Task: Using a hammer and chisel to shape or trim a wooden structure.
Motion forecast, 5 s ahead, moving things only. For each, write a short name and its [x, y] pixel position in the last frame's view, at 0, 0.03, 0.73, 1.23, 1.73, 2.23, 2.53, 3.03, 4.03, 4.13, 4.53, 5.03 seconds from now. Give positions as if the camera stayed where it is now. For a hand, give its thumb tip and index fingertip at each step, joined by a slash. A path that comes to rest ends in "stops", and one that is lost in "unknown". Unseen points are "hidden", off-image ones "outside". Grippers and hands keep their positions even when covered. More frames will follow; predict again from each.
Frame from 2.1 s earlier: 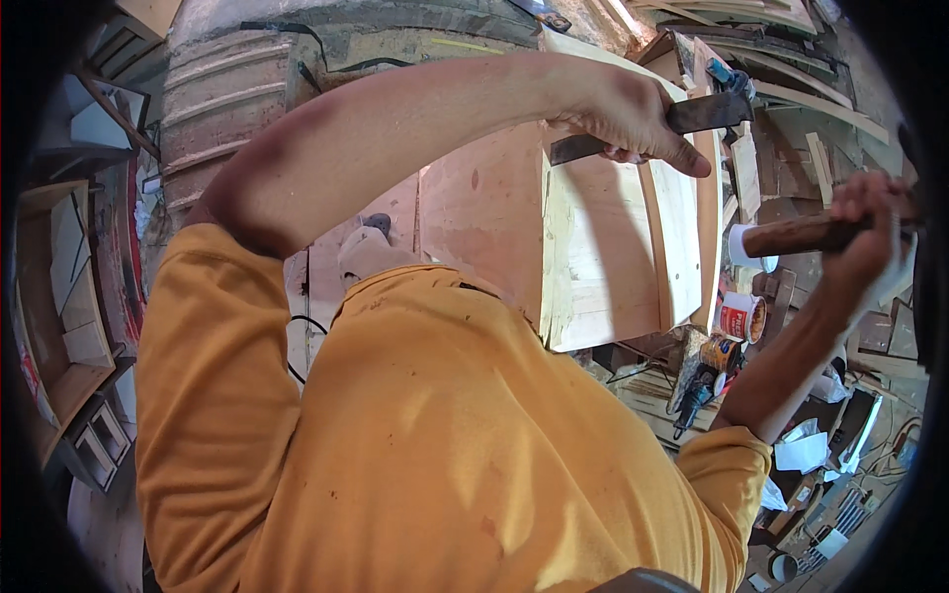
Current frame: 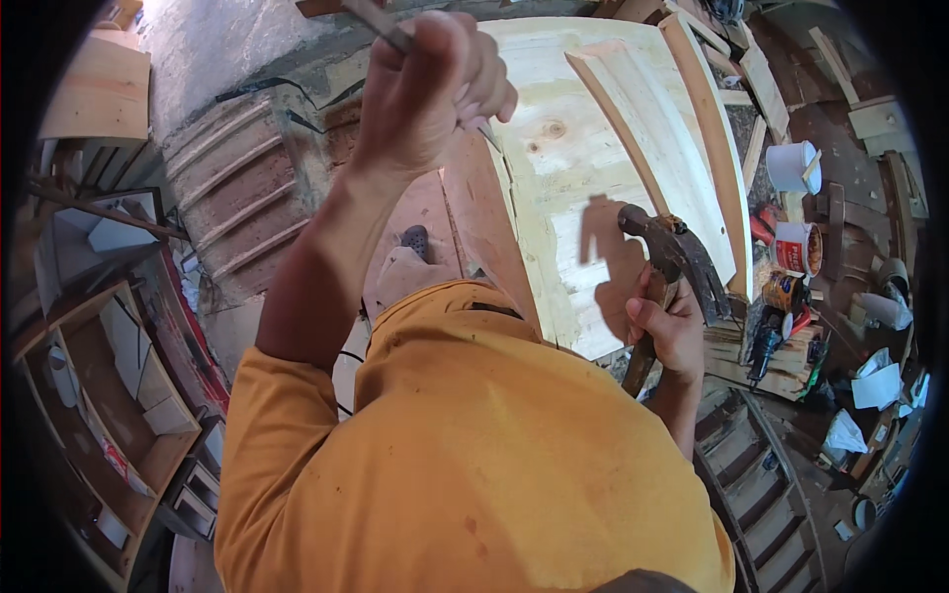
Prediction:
flat steel chisel: [423, 62] [424, 61] [615, 81] [622, 83] [605, 76] [422, 78] [425, 118] [456, 116] [367, 50] [368, 37] [402, 18] [438, 18]
claw hammer with wooden handle: [663, 289] [662, 290] [857, 230] [856, 149] [803, 129] [783, 198] [680, 269] [670, 290] [661, 294] [665, 285] [639, 176] [714, 79]
left hand: [386, 21]/[450, 96] [392, 27]/[452, 98] [667, 139]/[586, 125] [696, 132]/[615, 117] [683, 110]/[601, 108] outside/[446, 50] [477, 90]/[455, 121] [496, 99]/[491, 122] outside outside outside outside
right hand: [629, 303]/[639, 280] [627, 304]/[638, 281] [851, 188]/[851, 154] [813, 91]/[813, 89] [766, 94]/[767, 87] [780, 177]/[779, 164] [661, 287]/[667, 265] [644, 301]/[655, 279] [643, 290]/[651, 271] [643, 289]/[654, 268] [617, 177]/[635, 160] [699, 56]/[708, 52]

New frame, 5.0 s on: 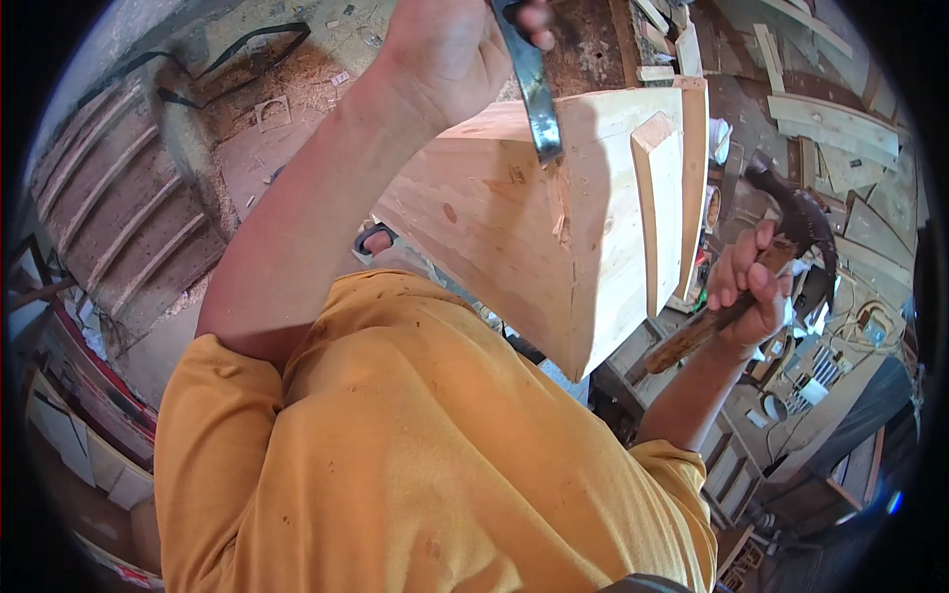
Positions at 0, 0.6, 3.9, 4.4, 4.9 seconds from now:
flat steel chisel: [528, 67] [497, 68] [544, 91] [533, 90] [550, 91]
claw hammer with wooden handle: [759, 279] [789, 250] hidden hidden hidden
right hand: [762, 271]/[760, 235] [789, 249]/[790, 210] outside unknown

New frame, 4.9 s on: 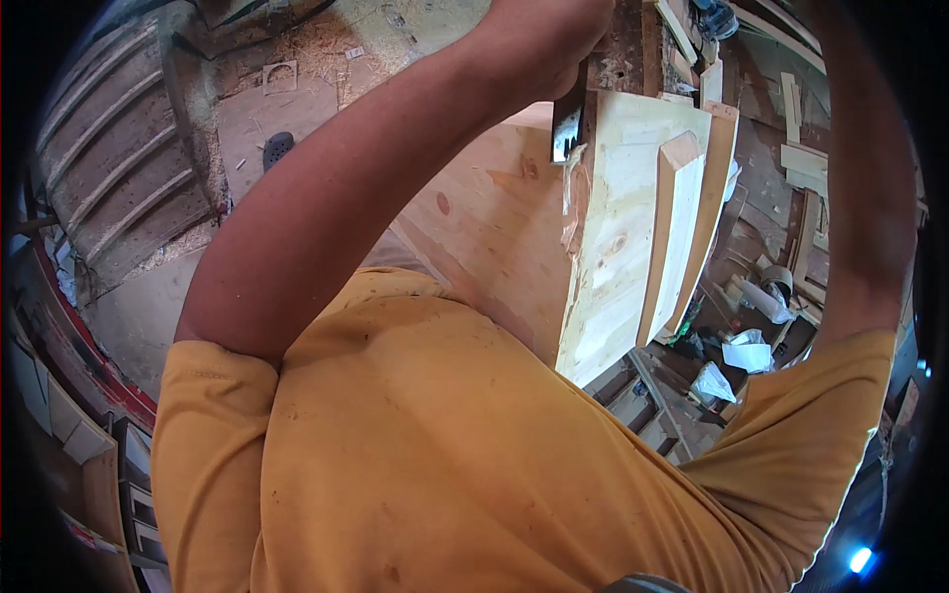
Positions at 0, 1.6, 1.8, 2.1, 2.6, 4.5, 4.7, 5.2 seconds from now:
flat steel chisel: [571, 86] [569, 96] [577, 144] [513, 113] [470, 201] [704, 238] [673, 319] [675, 277]
claw hammer with wooden handle: hidden hidden hidden [781, 120] [762, 207] [664, 239] [673, 264] [679, 240]
left hand: outside outside outside/[620, 44] [579, 143]/[540, 119] [524, 210]/[514, 210] [785, 386]/[774, 343] [752, 438]/[758, 393] [747, 414]/[761, 368]
right hand: outside outside outside [746, 82]/[751, 77] [736, 211]/[738, 182] [673, 267]/[656, 257] [670, 274]/[653, 262] [665, 275]/[650, 263]

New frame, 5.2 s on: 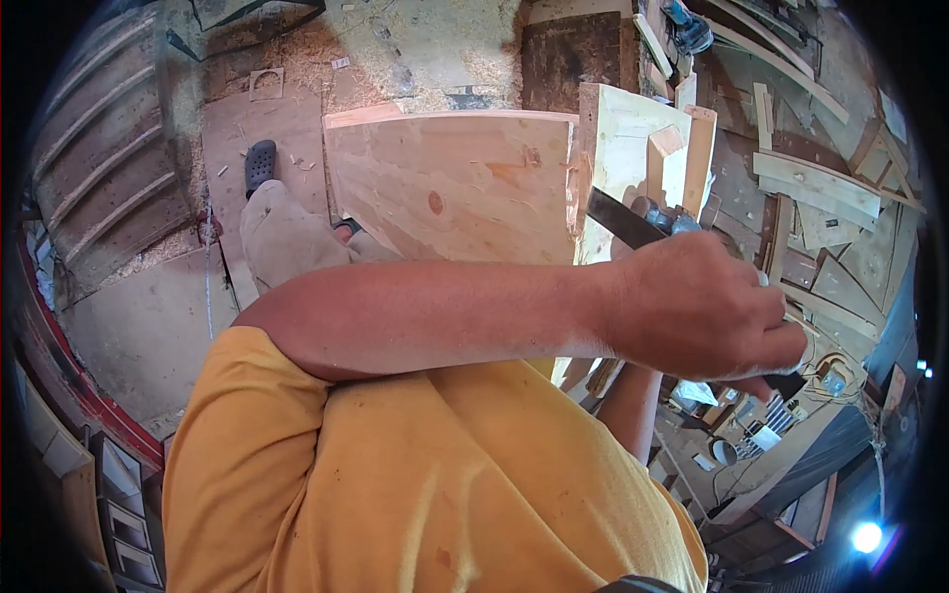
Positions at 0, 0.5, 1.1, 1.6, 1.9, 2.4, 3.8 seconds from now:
flat steel chisel: [675, 259] [678, 259] [662, 286] [499, 152] [486, 143] [654, 443] [616, 391]
claw hammer with wooden handle: [667, 237] [665, 227] [673, 235] [650, 379] [573, 463] [455, 479] [389, 482]
left hand: [753, 384]/[764, 336] [760, 386]/[757, 319] [742, 396]/[737, 336] [517, 193]/[493, 192] [577, 73]/[543, 109] [736, 444]/[702, 433] [709, 405]/[676, 409]
right hand: [655, 271]/[639, 261] [652, 259]/[635, 249] [652, 251]/[634, 238] [657, 383]/[642, 358] [583, 461]/[582, 443] [469, 479]/[469, 459] [403, 480]/[408, 469]

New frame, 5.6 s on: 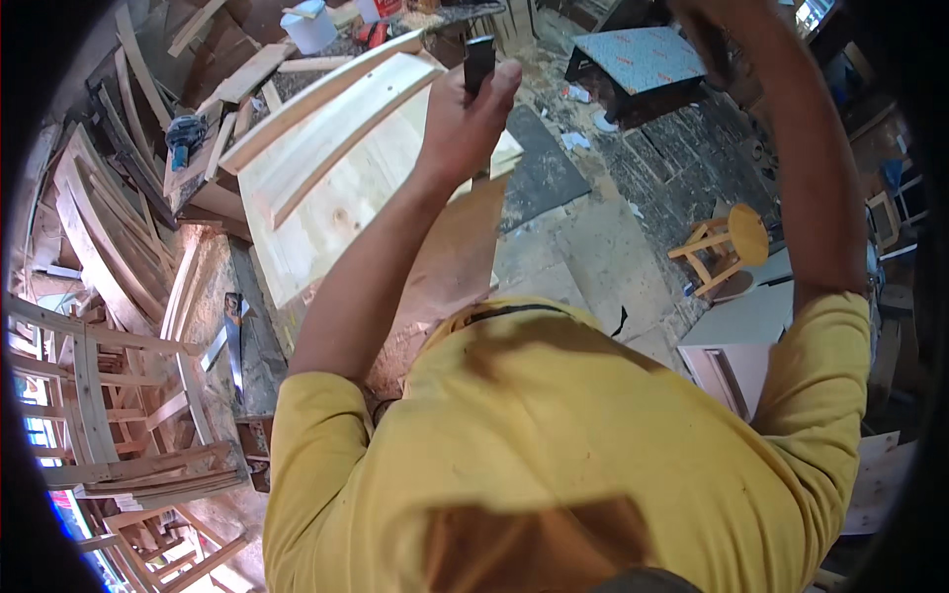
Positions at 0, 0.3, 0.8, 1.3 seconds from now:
flat steel chisel: [479, 107] [475, 111] [485, 110] [468, 132]
claw hammer with wooden handle: [704, 33] [665, 47] [713, 57] [554, 70]
left hand: [518, 67]/[507, 100] [506, 64]/[485, 105] [511, 67]/[490, 106] [492, 77]/[470, 116]

